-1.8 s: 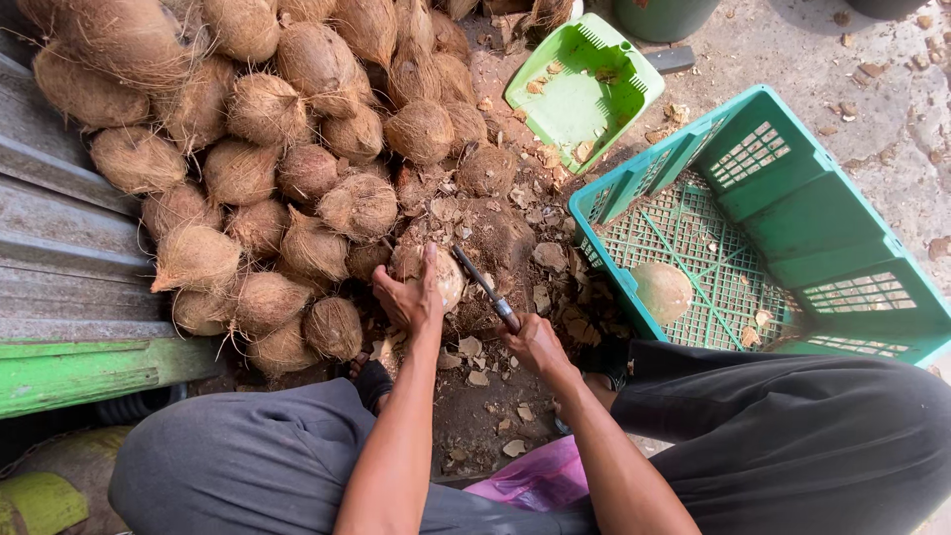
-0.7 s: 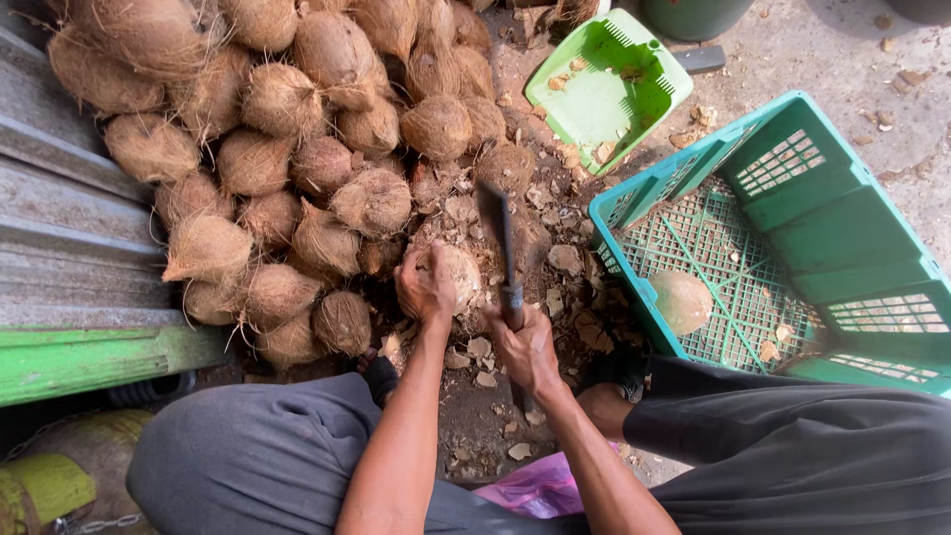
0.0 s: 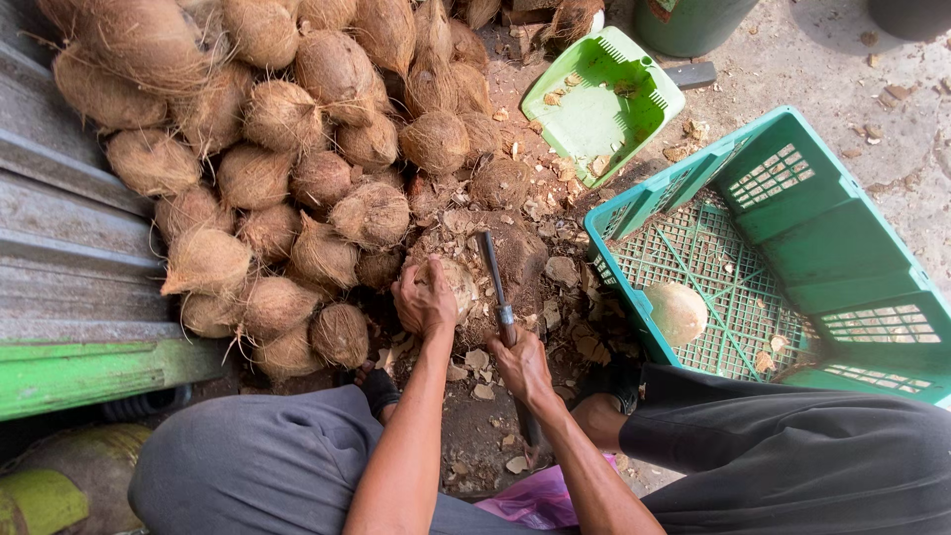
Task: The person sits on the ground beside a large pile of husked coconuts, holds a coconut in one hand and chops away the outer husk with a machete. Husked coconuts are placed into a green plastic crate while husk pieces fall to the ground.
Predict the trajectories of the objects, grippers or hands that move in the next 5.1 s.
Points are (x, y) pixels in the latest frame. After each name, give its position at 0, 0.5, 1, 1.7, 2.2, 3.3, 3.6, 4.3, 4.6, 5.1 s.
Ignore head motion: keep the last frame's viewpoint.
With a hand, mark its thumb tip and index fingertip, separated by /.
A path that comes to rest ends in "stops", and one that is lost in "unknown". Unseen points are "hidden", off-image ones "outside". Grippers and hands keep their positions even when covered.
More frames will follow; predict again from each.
left hand: (436, 254)/(426, 269) (433, 261)/(420, 272) (448, 270)/(420, 272) (451, 258)/(421, 257) (438, 262)/(419, 278) (433, 269)/(412, 291) (436, 274)/(413, 291) (443, 272)/(422, 269) stops
right hand: (490, 329)/(508, 349) (490, 328)/(498, 347) (487, 338)/(494, 352) (495, 327)/(507, 345) (483, 335)/(502, 358) (486, 332)/(505, 356) (493, 347)/(506, 363) (506, 345)/(525, 354) (487, 347)/(511, 362) (482, 344)/(503, 360)

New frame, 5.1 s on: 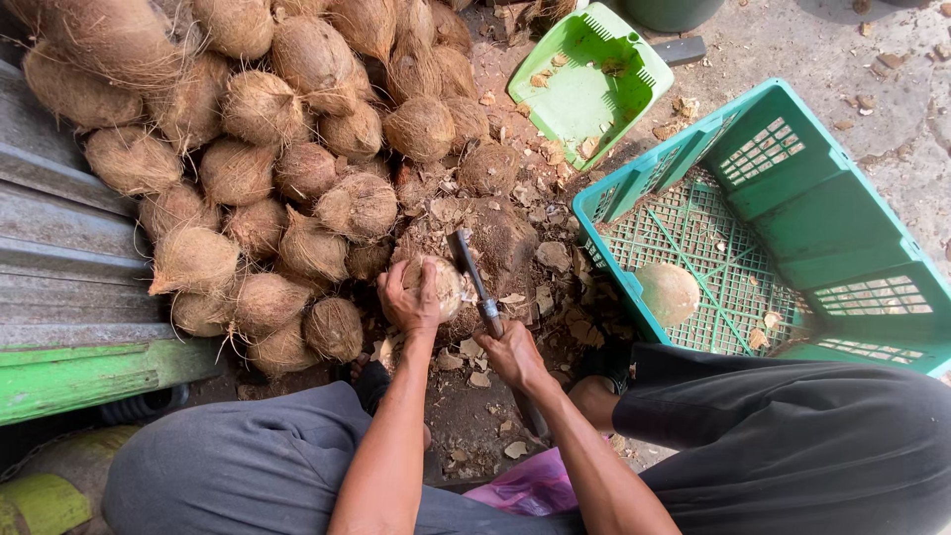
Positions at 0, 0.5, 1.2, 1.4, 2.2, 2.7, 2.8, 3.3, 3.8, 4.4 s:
machete: (486, 300) (524, 285) (486, 298) (511, 279) (509, 278) (505, 294) (505, 296) (504, 279) (496, 293) (486, 301)
left hand: (430, 260)/(411, 265) (434, 266)/(416, 259) (441, 266)/(416, 261) (431, 273)/(417, 259) (424, 254)/(421, 272) (425, 254)/(416, 267) (427, 251)/(415, 261) (440, 252)/(414, 257) (432, 258)/(416, 260) (414, 240)/(381, 271)
right hand: (476, 332)/(498, 347) (494, 302)/(504, 325) (474, 332)/(502, 344) (484, 310)/(503, 332) (498, 306)/(514, 324) (494, 337)/(511, 345) (494, 334)/(520, 336) (481, 313)/(497, 332) (484, 326)/(501, 344) (483, 326)/(502, 343)

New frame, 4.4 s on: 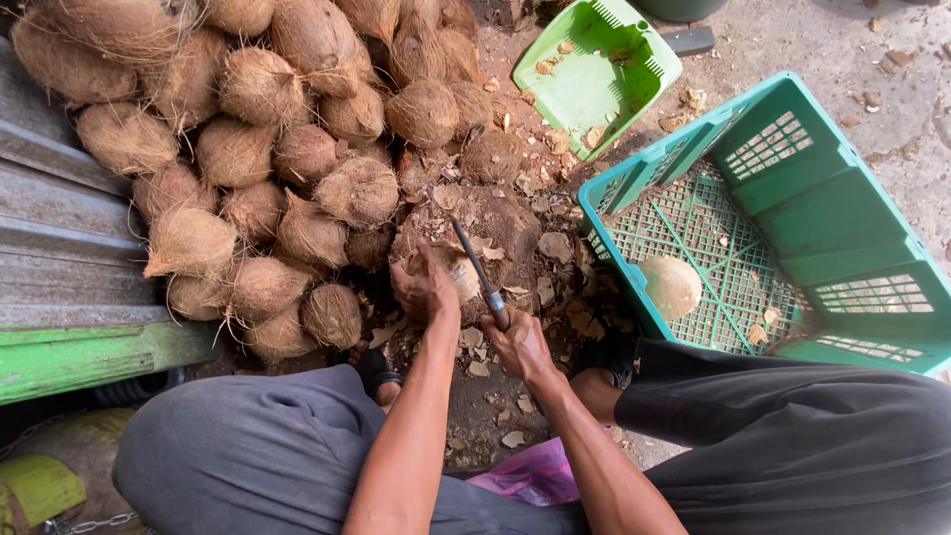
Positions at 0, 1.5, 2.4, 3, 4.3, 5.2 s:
machete: (489, 291) (499, 287) (506, 269) (525, 263) (494, 278) (490, 303)
left hand: (418, 229)/(384, 259) (433, 231)/(430, 242) (456, 255)/(419, 246) (431, 234)/(438, 254) (425, 241)/(431, 247) (429, 248)/(433, 256)
right hand: (486, 316)/(504, 334) (491, 319)/(505, 335) (488, 297)/(506, 313) (502, 298)/(516, 322) (486, 300)/(494, 313) (480, 322)/(503, 343)

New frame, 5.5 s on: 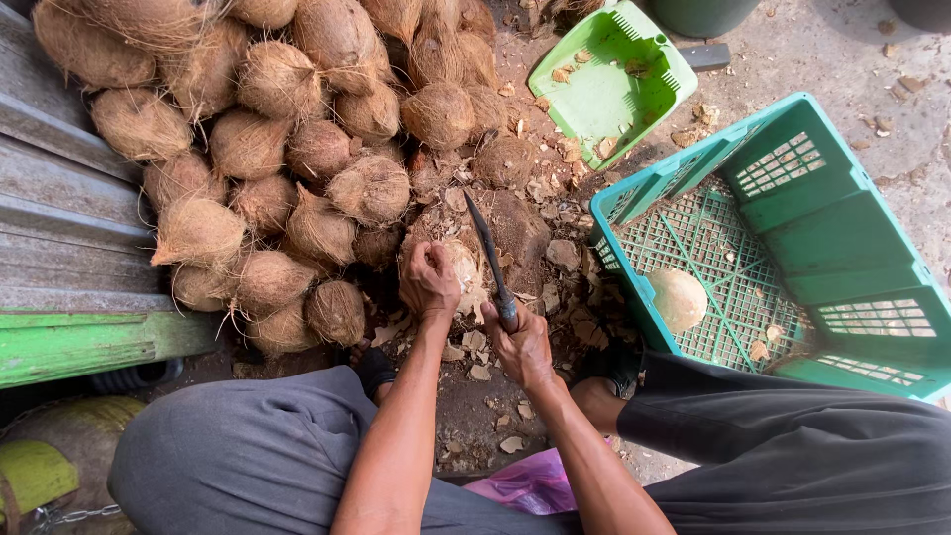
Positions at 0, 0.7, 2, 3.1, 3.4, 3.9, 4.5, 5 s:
machete: (502, 290) (510, 300) (526, 307) (534, 325) (573, 307) (570, 322) (560, 332) (608, 312)
partly shelled coconut: (446, 270) (452, 278) (470, 293) (483, 303) (490, 306) (499, 308) (508, 310) (518, 312)
left hand: (436, 244)/(435, 249) (443, 253)/(444, 261) (451, 264)/(451, 275) (472, 278)/(470, 280) (475, 284)/(473, 284) (486, 287)/(485, 288) (501, 289)/(493, 284) (517, 281)/(493, 292)
right hand: (490, 308)/(503, 332) (496, 314)/(513, 339) (518, 334)/(529, 360) (527, 359)/(547, 367) (548, 337)/(557, 363) (549, 343)/(570, 368) (551, 366)/(565, 384) (595, 349)/(603, 362)

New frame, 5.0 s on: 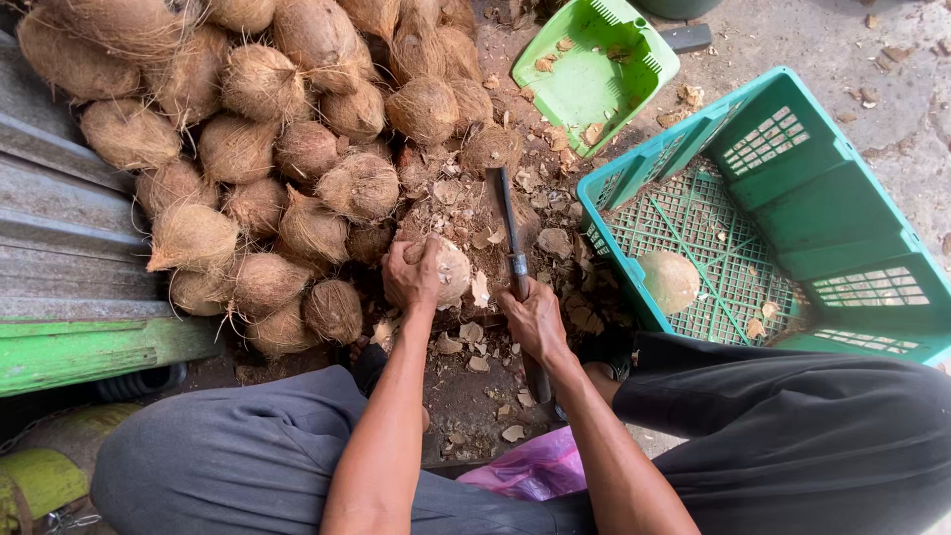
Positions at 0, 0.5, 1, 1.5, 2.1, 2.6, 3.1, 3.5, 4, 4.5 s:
machete: (517, 259) (503, 288) (526, 291) (537, 282) (541, 284) (553, 281) (566, 272) (579, 261) (607, 236) (614, 232)
partly shelled coconut: (440, 269) (456, 270) (464, 276) (477, 267) (490, 270) (506, 267) (519, 257) (533, 245) (546, 234) (565, 220)
left hand: (433, 237)/(416, 252) (446, 238)/(430, 258) (461, 244)/(447, 254) (455, 235)/(455, 242) (475, 239)/(474, 248) (497, 236)/(487, 244) (519, 240)/(499, 235) (530, 216)/(514, 224) (540, 203)/(519, 223) (565, 191)/(537, 207)
right hand: (506, 296)/(514, 308) (491, 317)/(514, 333) (524, 327)/(540, 339) (526, 318)/(546, 325) (532, 312)/(554, 328) (549, 301)/(569, 322) (558, 293)/(578, 310) (571, 293)/(587, 304) (600, 260)/(615, 275) (606, 261)/(617, 272)

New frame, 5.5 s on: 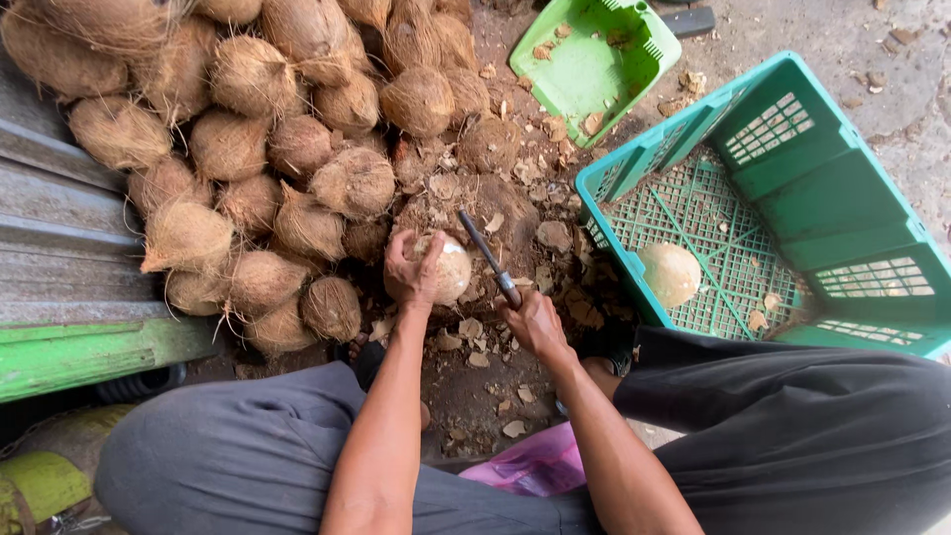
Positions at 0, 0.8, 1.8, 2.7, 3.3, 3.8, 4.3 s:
machete: (501, 275) (556, 216) (614, 144) (683, 68) (705, 47) outside outside
partly shelled coconut: (440, 267) (489, 217) (555, 155) (616, 93) (661, 43) (694, 5) outside
left hand: (439, 238)/(416, 236) (484, 183)/(465, 188) (550, 130)/(538, 129) (611, 65)/(604, 77) (660, 20)/(647, 26) outside outside
right hand: (502, 304)/(512, 318) (542, 247)/(550, 260) (600, 171)/(621, 188) (677, 92)/(690, 108) (702, 72)/(712, 79) (754, 8)/(760, 23) outside

